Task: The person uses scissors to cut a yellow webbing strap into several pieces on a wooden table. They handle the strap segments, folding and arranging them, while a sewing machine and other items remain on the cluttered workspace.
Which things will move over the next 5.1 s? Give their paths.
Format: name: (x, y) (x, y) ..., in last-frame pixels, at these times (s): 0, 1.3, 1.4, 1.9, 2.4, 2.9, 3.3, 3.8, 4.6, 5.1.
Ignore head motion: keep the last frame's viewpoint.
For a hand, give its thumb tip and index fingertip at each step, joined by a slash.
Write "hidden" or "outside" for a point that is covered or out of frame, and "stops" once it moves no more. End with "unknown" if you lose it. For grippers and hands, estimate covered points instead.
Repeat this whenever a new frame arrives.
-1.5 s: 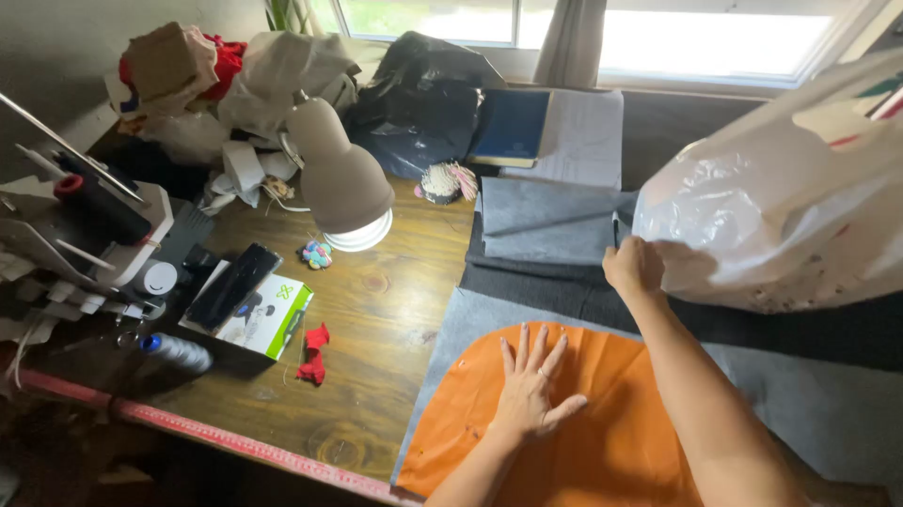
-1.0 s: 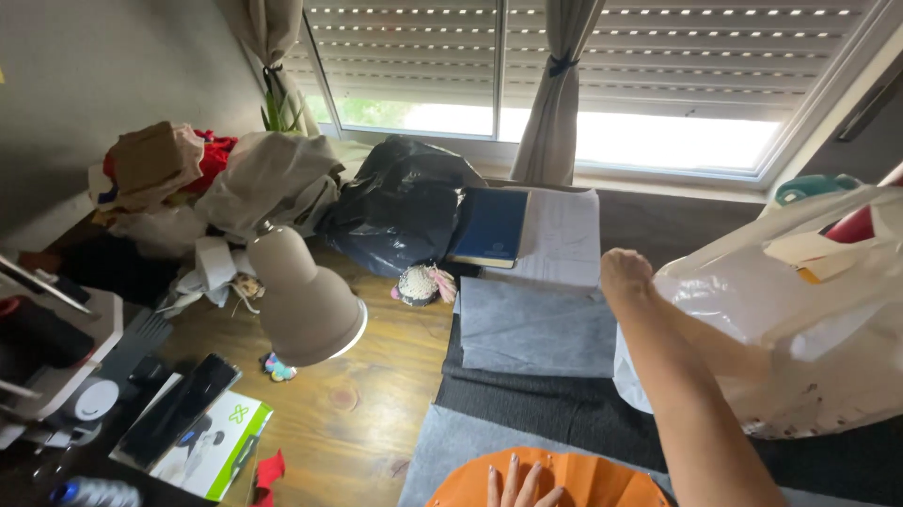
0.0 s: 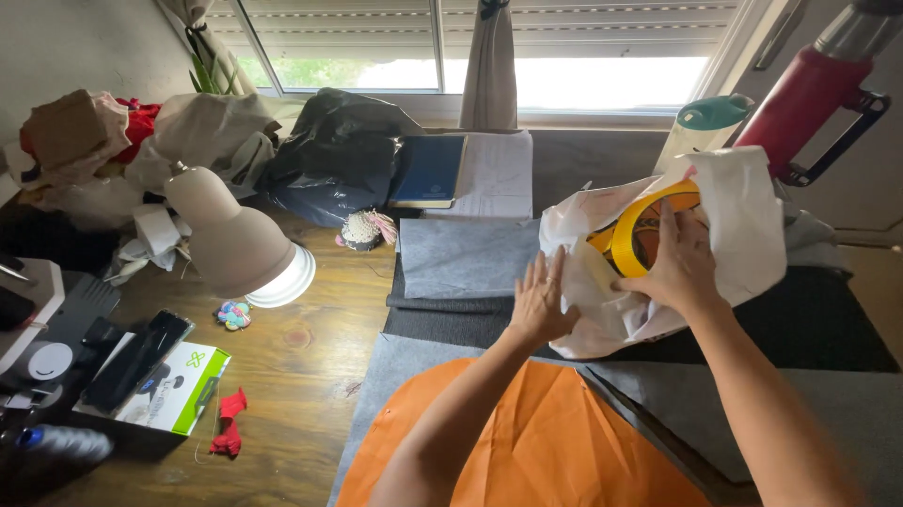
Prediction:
yellow webbing strap with metal hook and ring: (649, 230) (410, 392) (411, 408) (491, 430) (420, 437) (343, 445) (339, 439) (442, 446) stops
white plastic bag: (663, 253) (497, 325) stops
left hand: (571, 312)/(563, 246) (323, 474)/(356, 444) (304, 478)/(334, 452) (275, 496)/outside (267, 457)/(263, 450) (276, 419)/(286, 422) (286, 419)/(285, 413) outside outside outside
right hand: (623, 279)/(664, 202) (405, 436)/(428, 414) (428, 445)/(444, 418) (568, 500)/(532, 431) outside/(319, 480) (270, 468)/(276, 436) (281, 505)/(257, 472) (237, 491)/(252, 459) outside outside

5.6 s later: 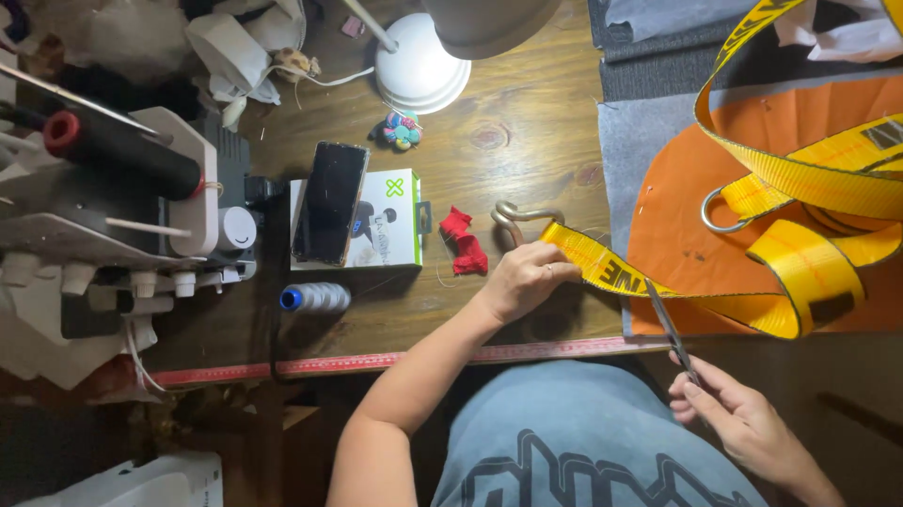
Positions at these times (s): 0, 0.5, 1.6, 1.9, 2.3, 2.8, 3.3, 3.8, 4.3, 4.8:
yellow webbing strap with metal hook and ring: (783, 211) (754, 233) (769, 230) (769, 232) (767, 230) (775, 230) (772, 229) stops
metal scissors: (674, 342) (621, 332) (634, 353) (623, 345) (609, 327) (617, 334) (612, 332) (606, 321) (591, 292) (574, 276)
left hand: (572, 266)/(577, 273) (563, 253)/(563, 241) (566, 253)/(549, 251) (567, 225)/(563, 229) (550, 228)/(564, 221) (568, 229)/(558, 231) (565, 229)/(565, 235) (567, 215)/(574, 221) (571, 211)/(574, 213) (584, 215)/(579, 208)
right hand: (692, 393)/(676, 355) (612, 385)/(636, 343) (621, 407)/(649, 366) (610, 399)/(639, 357) (597, 379)/(629, 336) (601, 388)/(630, 347) (598, 382)/(628, 342) (588, 367)/(621, 331) (565, 337)/(597, 313) (540, 304)/(581, 298)

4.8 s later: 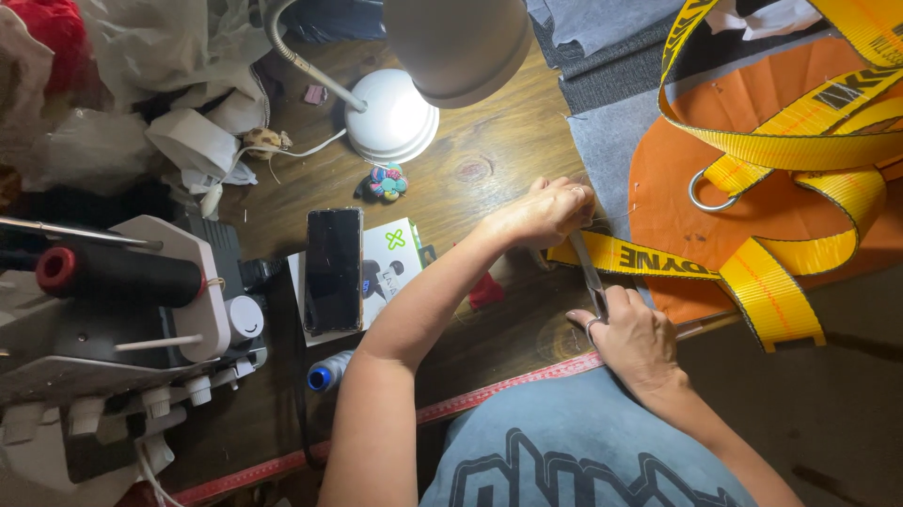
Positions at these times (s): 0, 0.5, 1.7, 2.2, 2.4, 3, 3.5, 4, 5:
yellow webbing strap with metal hook and ring: (776, 204) (778, 207) (735, 194) (730, 195) (725, 195) (733, 192) (752, 189) (776, 170) (827, 149)
metal scissors: (594, 284) (675, 288) (677, 273) (639, 298) (618, 293) (609, 295) (648, 327) outside outside
grey thread spool with blue core: (329, 372) (306, 378) (316, 371) stops
left hand: (594, 225)/(586, 219) (554, 275)/(575, 204) (562, 256)/(563, 258) (543, 260)/(544, 266) (535, 254)/(536, 264) (548, 238)/(549, 242) (543, 319)/(546, 323) (559, 272)/(540, 208) (602, 217)/(585, 226)
right hand: (573, 320)/(610, 305) (670, 319)/(695, 301) (670, 312)/(684, 286) (664, 338)/(672, 301) (649, 329)/(650, 296) (628, 334)/(650, 319) (655, 368)/(668, 345) (888, 325)/outside outside

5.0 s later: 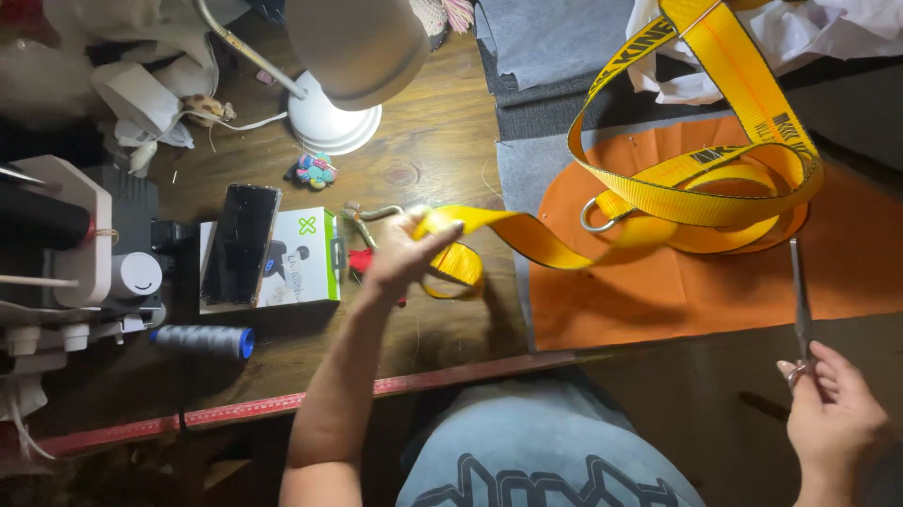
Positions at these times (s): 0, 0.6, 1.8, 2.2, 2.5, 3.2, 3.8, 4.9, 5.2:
yellow webbing strap with metal hook and ring: (656, 204) (635, 228) (592, 265) (607, 223) (585, 233) (582, 224) (591, 217) stops
metal scissors: (801, 317) (780, 274) (797, 240) (797, 240) (797, 240) (797, 240) (772, 256) (638, 244) (602, 241)
left hand: (463, 231)/(450, 237) (692, 289)/(661, 263) (527, 250)/(515, 212) (598, 229)/(589, 169) (550, 200)/(545, 178) (558, 203)/(563, 171) (550, 190)/(542, 196) (541, 182)/(532, 187) (544, 181)/(529, 182)
right hand: (795, 363)/(813, 343) (772, 300)/(773, 277) (639, 233)/(647, 193) (636, 221)/(633, 222) (585, 205)/(581, 176) (583, 165)/(583, 169) (785, 227)/(792, 220) unknown

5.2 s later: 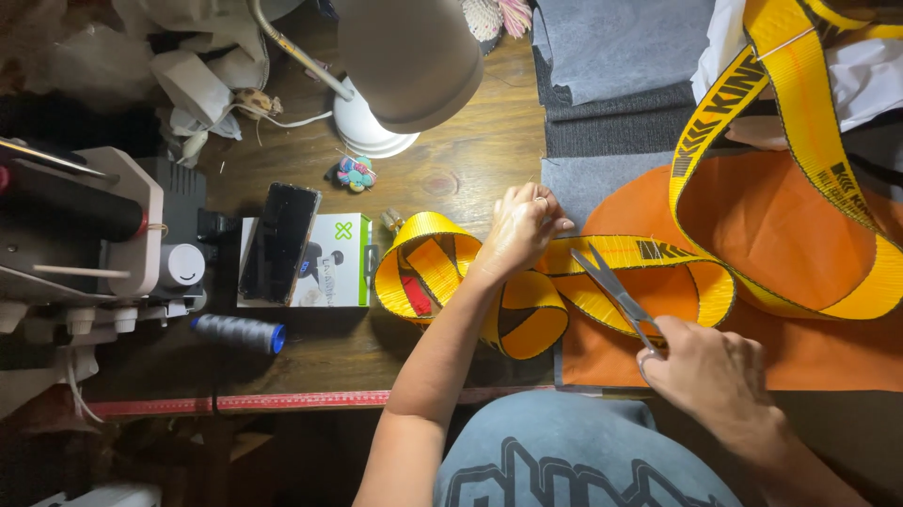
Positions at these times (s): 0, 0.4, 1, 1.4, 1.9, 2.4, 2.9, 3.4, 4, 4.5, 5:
yellow webbing strap with metal hook and ring: (621, 261) (611, 257) (603, 256) (603, 256) (603, 256) (619, 266) (638, 254) (648, 252) (642, 244) (660, 265) (683, 279)
metal scissors: (625, 301) (600, 290) (645, 269) (693, 272) (706, 269) (678, 214) (817, 212) (831, 278) (791, 240) (792, 259) hidden
left hand: (571, 224)/(555, 223) (568, 228)/(558, 227) (492, 197)/(489, 196) (518, 213)/(526, 200) (495, 205)/(486, 204) (328, 408)/(314, 380) (621, 247)/(629, 253) (608, 244)/(624, 236) (631, 224)/(623, 204) (641, 284)/(656, 249) (626, 335)/(693, 306)
right hand: (655, 356)/(673, 349) (629, 331)/(639, 326) (655, 320)/(675, 310) (691, 321)/(711, 309) (700, 313)/(720, 303) (665, 254)/(685, 231) (715, 261)/(745, 244) (732, 294)/(764, 285) (762, 285)/(781, 266) (827, 274)/(822, 242) (785, 227)/(763, 193)

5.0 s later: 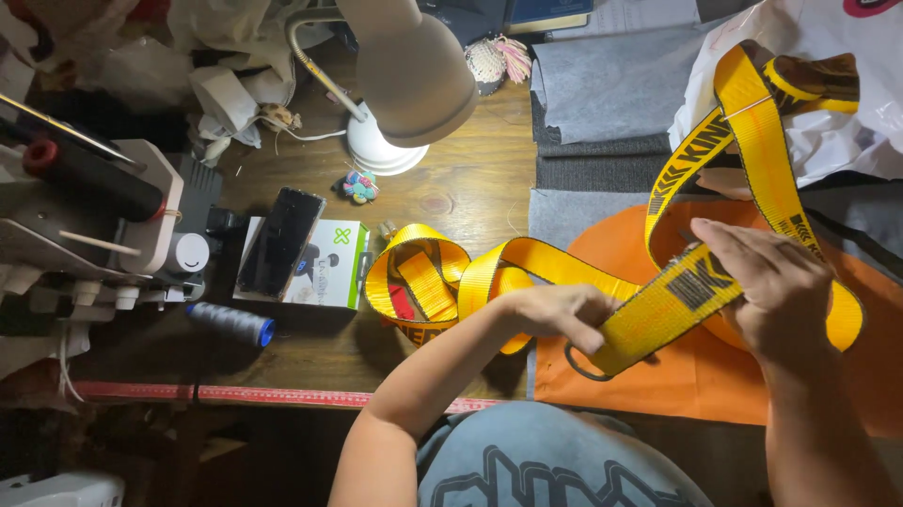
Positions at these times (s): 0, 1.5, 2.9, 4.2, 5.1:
yellow webbing strap with metal hook and ring: (642, 296) (628, 265) (667, 261) (627, 274) hidden
left hand: (589, 345)/(651, 324) (570, 236)/(682, 278) (650, 270)/(668, 211) (615, 309)/(584, 271) (511, 232)/(494, 181)
right hand: (724, 250)/(706, 220) (667, 239)/(684, 213) (664, 315)/(663, 300) (644, 310)/(624, 310) unknown

